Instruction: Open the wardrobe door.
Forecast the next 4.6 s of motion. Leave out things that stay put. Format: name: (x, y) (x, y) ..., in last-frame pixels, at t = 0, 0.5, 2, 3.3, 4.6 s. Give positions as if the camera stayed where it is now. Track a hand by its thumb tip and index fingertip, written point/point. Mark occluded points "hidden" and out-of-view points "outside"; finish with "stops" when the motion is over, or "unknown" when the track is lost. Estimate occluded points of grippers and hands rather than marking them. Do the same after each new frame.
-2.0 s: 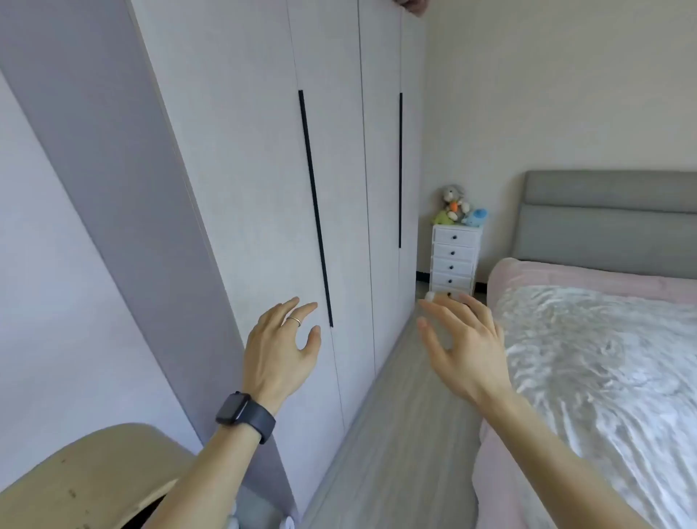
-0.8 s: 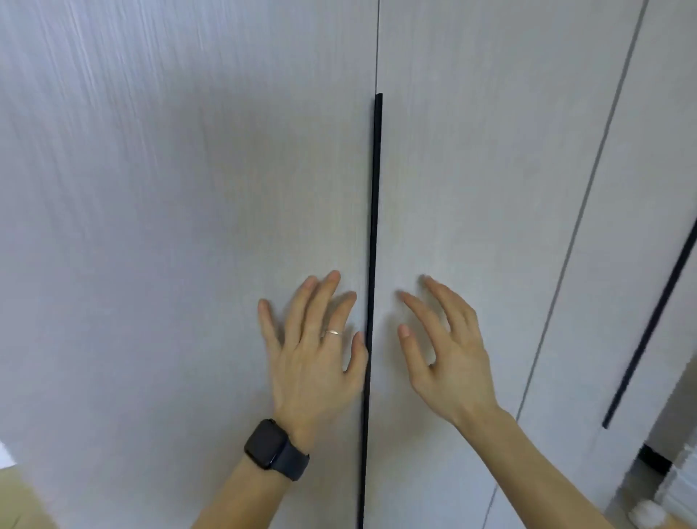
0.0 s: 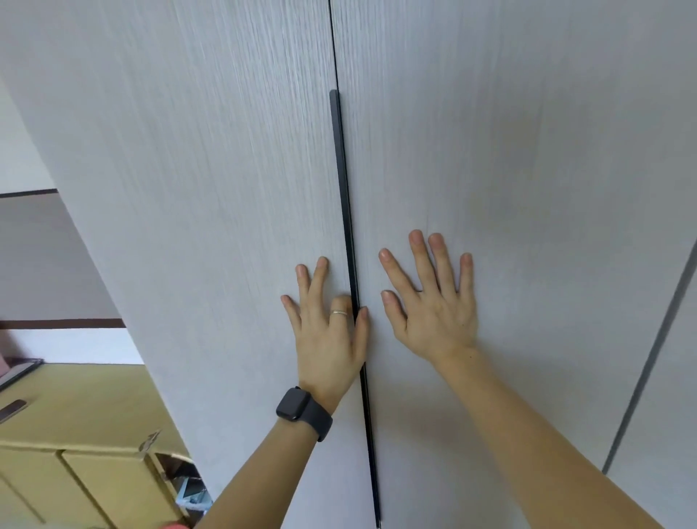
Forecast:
wardrobe door with long black handle: (212, 251) (212, 301) outside outside outside
plain wardrobe door without handle: (512, 251) (512, 251) hidden (503, 307) (544, 347)
left hand: (361, 310)/(350, 314) (336, 374)/(321, 370) outside (373, 329)/(358, 300) (399, 446)/(427, 418)
right hand: (390, 287)/(392, 246) (392, 304)/(395, 255) outside (453, 327)/(465, 280) (465, 485)/(501, 425)

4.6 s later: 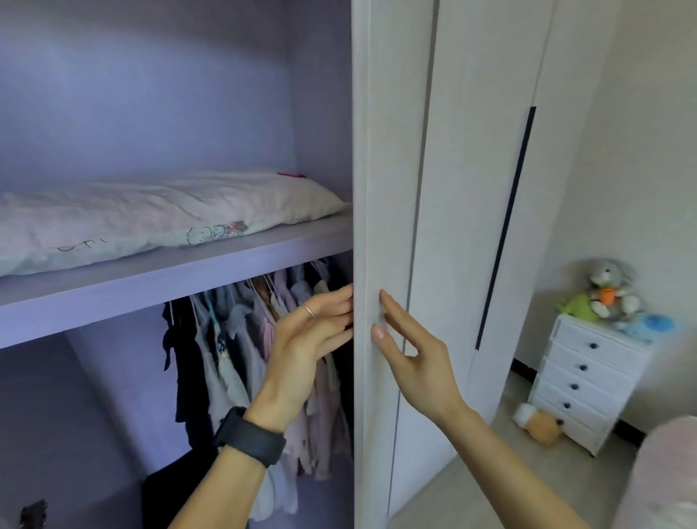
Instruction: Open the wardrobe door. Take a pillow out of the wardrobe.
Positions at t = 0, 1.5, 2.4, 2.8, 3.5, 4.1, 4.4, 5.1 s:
plain wardrobe door without handle: (387, 251) (499, 244) (433, 170) stops
pale pink pillow with strawberry patch: (163, 218) (163, 218) (163, 218) (163, 218) (177, 187) (269, 194) (312, 229) (293, 256)
left hand: (344, 321)/(359, 292) (528, 370)/(559, 314) (284, 346)/(271, 322) (227, 273)/(213, 244) (194, 224)/(205, 189) (199, 248)/(207, 219) (240, 238)/(188, 238) (199, 219)/(163, 219)
right hand: (377, 331)/(384, 293) (604, 337)/(610, 316) (356, 336)/(348, 322) (310, 223)/(303, 205) (296, 213)/(286, 185) (324, 259)/(317, 222) (301, 358)/(294, 302) (290, 190)/(303, 175)

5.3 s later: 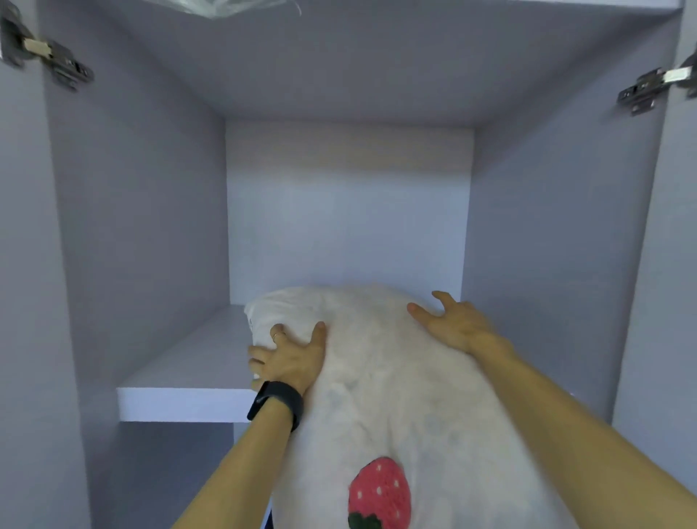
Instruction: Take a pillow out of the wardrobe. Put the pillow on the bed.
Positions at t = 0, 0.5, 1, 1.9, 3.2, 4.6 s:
pale pink pillow with strawberry patch: (397, 414) (379, 394) (374, 468) hidden hidden hidden
left hand: (321, 322)/(279, 326) (325, 365)/(277, 332) (323, 439)/(262, 380) unknown
right hand: (410, 304)/(435, 293) (431, 381)/(493, 346) (430, 437)/(506, 395) outside unknown

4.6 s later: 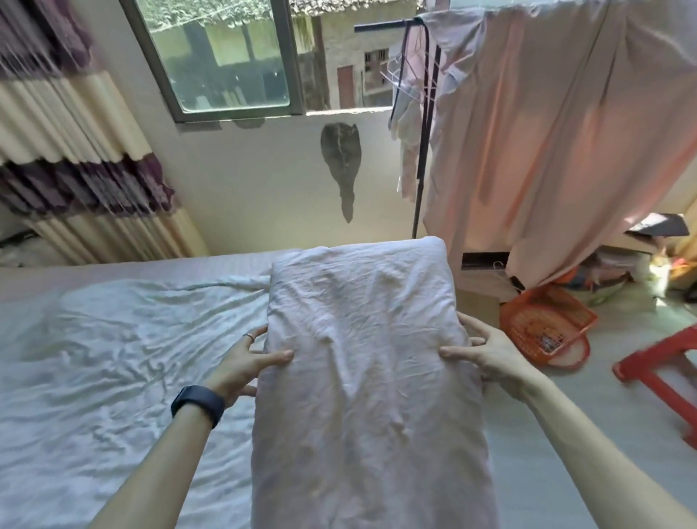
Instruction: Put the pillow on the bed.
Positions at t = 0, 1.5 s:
pale pink pillow with strawberry patch: (368, 387) (218, 158)
left hand: (297, 355)/(277, 327) (172, 156)/(152, 153)
right hand: (444, 355)/(448, 314) (242, 128)/(236, 120)

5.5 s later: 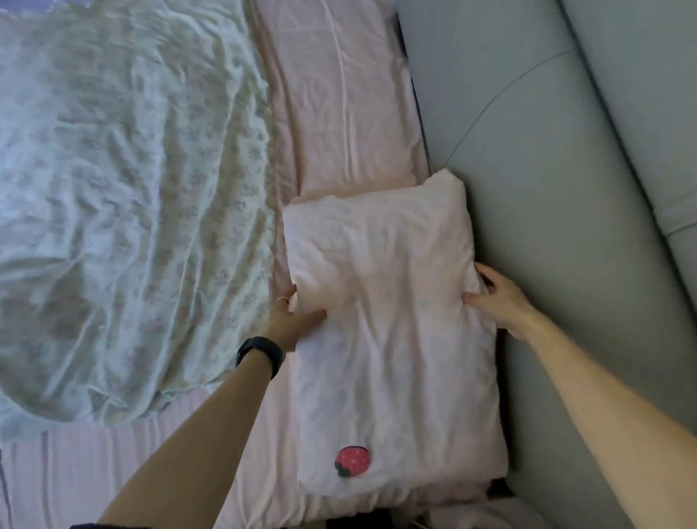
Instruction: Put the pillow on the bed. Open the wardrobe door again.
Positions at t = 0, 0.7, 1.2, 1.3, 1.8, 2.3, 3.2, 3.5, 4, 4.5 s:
pale pink pillow with strawberry patch: (390, 333) (387, 318) (386, 323) stops
left hand: (325, 313)/(299, 290) (362, 316)/(344, 284) (372, 328)/(358, 296) (366, 334)/(353, 302) (241, 426)/(241, 406) outside unknown
right hand: (462, 300)/(470, 267) (418, 317)/(429, 290) (410, 324)/(417, 297) (409, 325)/(417, 297) (290, 414)/(291, 398) outside unknown

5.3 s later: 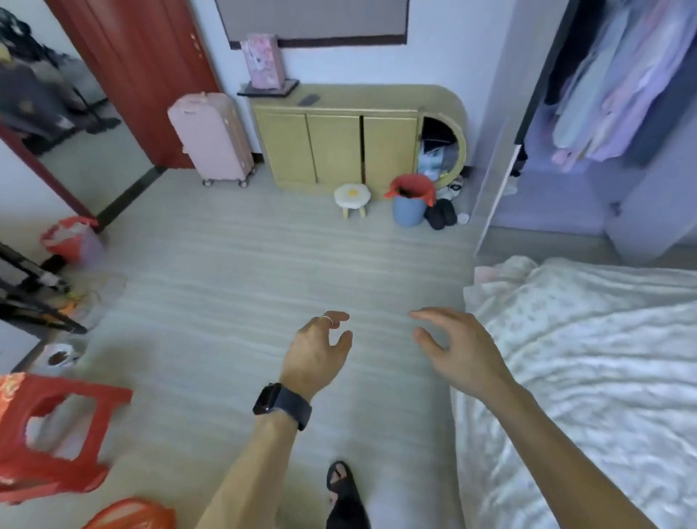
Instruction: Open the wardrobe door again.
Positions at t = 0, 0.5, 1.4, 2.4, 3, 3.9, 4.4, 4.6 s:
left hand: (346, 331)/(347, 317) (423, 167)/(428, 162) (563, 62)/(572, 61) outside outside outside outside outside
right hand: (415, 330)/(409, 316) (474, 186)/(478, 179) (584, 74)/(590, 72) outside outside outside outside outside

